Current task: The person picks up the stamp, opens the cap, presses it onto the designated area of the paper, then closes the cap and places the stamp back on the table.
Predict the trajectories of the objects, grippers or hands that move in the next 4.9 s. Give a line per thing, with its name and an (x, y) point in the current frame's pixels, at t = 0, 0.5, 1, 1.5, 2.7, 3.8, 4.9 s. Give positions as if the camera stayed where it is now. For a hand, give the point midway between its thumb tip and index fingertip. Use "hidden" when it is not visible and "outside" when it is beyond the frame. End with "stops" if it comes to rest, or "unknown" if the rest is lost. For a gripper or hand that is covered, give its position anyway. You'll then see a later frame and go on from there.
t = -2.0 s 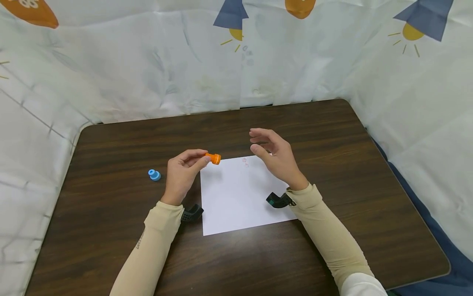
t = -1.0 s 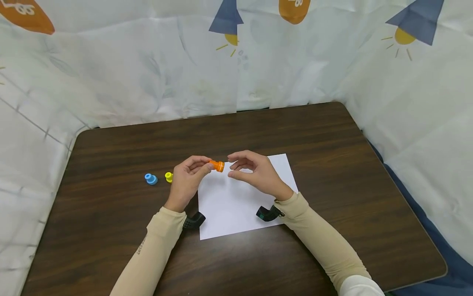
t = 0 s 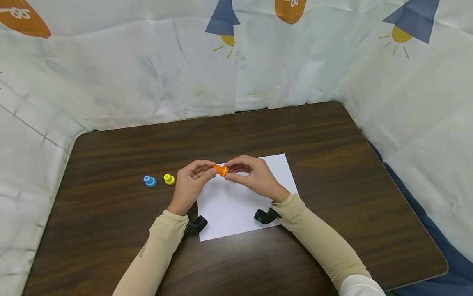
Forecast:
orange stamp: (220, 170) (220, 169) (220, 169) (219, 168) (211, 164) (200, 166) (200, 172)
orange stamp cap: (225, 172) (225, 171) (226, 170) (227, 169) (238, 158) (245, 152) (247, 151)
left hand: (208, 169) (209, 169) (209, 169) (208, 168) (199, 163) (190, 165) (191, 171)
right hand: (218, 174) (218, 172) (219, 172) (219, 171) (231, 161) (239, 154) (240, 153)

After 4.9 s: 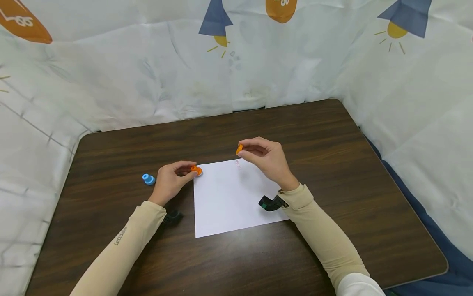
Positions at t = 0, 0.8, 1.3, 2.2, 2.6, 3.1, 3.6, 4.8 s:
orange stamp: (197, 170) (197, 171) (197, 172) (198, 172) (198, 172) (198, 172) (197, 169) (204, 155)
left hand: (188, 170) (189, 172) (190, 172) (190, 174) (190, 174) (190, 174) (189, 170) (195, 155)

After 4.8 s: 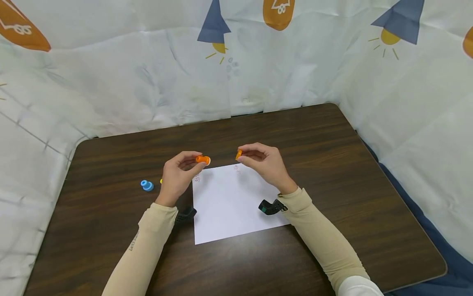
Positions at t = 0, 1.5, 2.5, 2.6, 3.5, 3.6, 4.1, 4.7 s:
orange stamp: (203, 160) (218, 165) (219, 166) (220, 166) (220, 165) (218, 167) (198, 170) (183, 171)
orange stamp cap: (239, 155) (231, 162) (228, 167) (228, 167) (226, 167) (224, 168) (203, 171) (188, 173)
left hand: (194, 160) (210, 164) (211, 165) (211, 166) (211, 166) (209, 167) (189, 170) (174, 171)
right hand: (232, 156) (224, 164) (219, 169) (219, 169) (219, 170) (220, 169) (233, 165) (250, 166)

